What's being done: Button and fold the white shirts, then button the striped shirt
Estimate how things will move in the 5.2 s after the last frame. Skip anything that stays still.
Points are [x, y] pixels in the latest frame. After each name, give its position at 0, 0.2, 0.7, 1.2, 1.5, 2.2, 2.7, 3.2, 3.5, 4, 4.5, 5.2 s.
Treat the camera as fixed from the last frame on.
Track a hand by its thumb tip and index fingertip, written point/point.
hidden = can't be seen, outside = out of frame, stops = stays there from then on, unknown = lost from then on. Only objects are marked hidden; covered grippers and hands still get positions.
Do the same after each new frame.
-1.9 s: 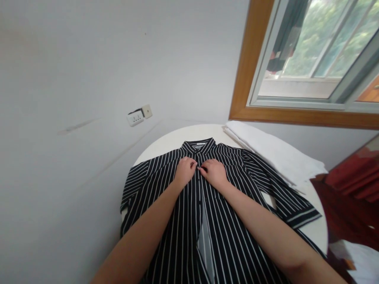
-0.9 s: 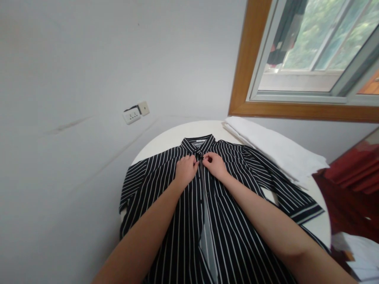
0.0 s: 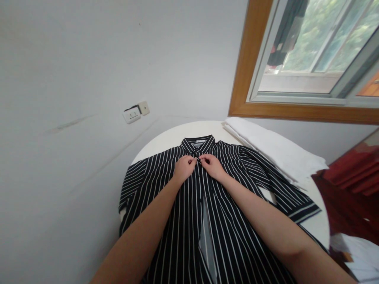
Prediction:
left hand: [195, 159]/[194, 165] [194, 158]/[194, 165] [193, 159]/[194, 165] [194, 160]/[195, 166] [194, 161]/[195, 165] [194, 160]/[194, 165] [194, 160]/[193, 165] [193, 160]/[193, 164] [193, 160]/[193, 166] [193, 163]/[194, 164] [192, 163]/[194, 162] [191, 160]/[189, 155]
right hand: [202, 160]/[198, 160] [202, 161]/[197, 160] [201, 161]/[197, 160] [201, 162]/[196, 162] [199, 164]/[197, 162] [199, 163]/[197, 162] [199, 164]/[196, 162] [200, 163]/[197, 162] [200, 163]/[198, 165] [200, 163]/[196, 162] [201, 162]/[197, 158] [200, 164]/[206, 155]

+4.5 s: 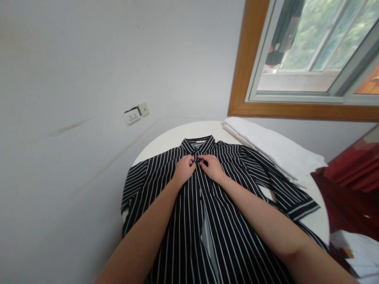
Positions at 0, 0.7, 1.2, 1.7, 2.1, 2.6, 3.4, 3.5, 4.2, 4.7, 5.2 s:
black and white striped shirt: [214, 213] [214, 214] [212, 208] [210, 201] stops
left hand: [193, 163]/[195, 162] [192, 160]/[190, 155] [190, 154]/[188, 150] [189, 150]/[186, 146] [195, 161]/[195, 157] [193, 163]/[194, 164] [197, 167]/[195, 167] [197, 167]/[195, 168] [195, 164]/[195, 168] stops
right hand: [202, 163]/[197, 158] [201, 164]/[207, 155] unknown

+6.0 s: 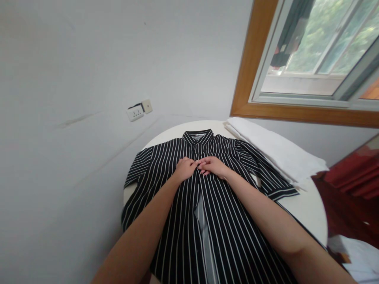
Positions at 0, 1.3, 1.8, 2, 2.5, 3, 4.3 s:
left hand: [197, 162]/[196, 167] [194, 164]/[194, 170] [194, 164]/[193, 170] [194, 164]/[193, 170] [196, 165]/[192, 170] [195, 165]/[193, 170] [192, 160]/[189, 154]
right hand: [199, 168]/[197, 165] [198, 165]/[199, 165] [199, 168]/[199, 165] [198, 168]/[199, 165] [198, 168]/[200, 165] [200, 165]/[200, 165] [208, 159]/[211, 153]

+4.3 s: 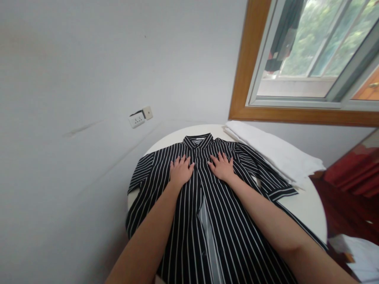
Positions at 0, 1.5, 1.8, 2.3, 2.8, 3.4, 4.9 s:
left hand: [193, 164]/[190, 158] [192, 160]/[195, 159] [199, 168]/[200, 172] [201, 173]/[201, 172] stops
right hand: [209, 163]/[211, 157] [210, 159]/[206, 158] [207, 172]/[205, 172] [204, 176]/[206, 173] [208, 172]/[207, 173] [206, 174]/[204, 173] [205, 175]/[204, 172]

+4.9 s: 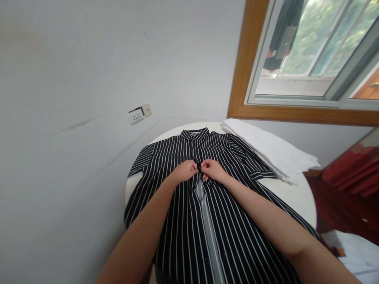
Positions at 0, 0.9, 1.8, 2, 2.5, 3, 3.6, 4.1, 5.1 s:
left hand: [197, 171]/[196, 170] [196, 170]/[196, 173] [199, 170]/[196, 172] [198, 169]/[196, 172] [199, 170]/[196, 172] [203, 164]/[196, 172] [199, 165]/[195, 172] [201, 167]/[194, 172] [198, 169]/[194, 172]

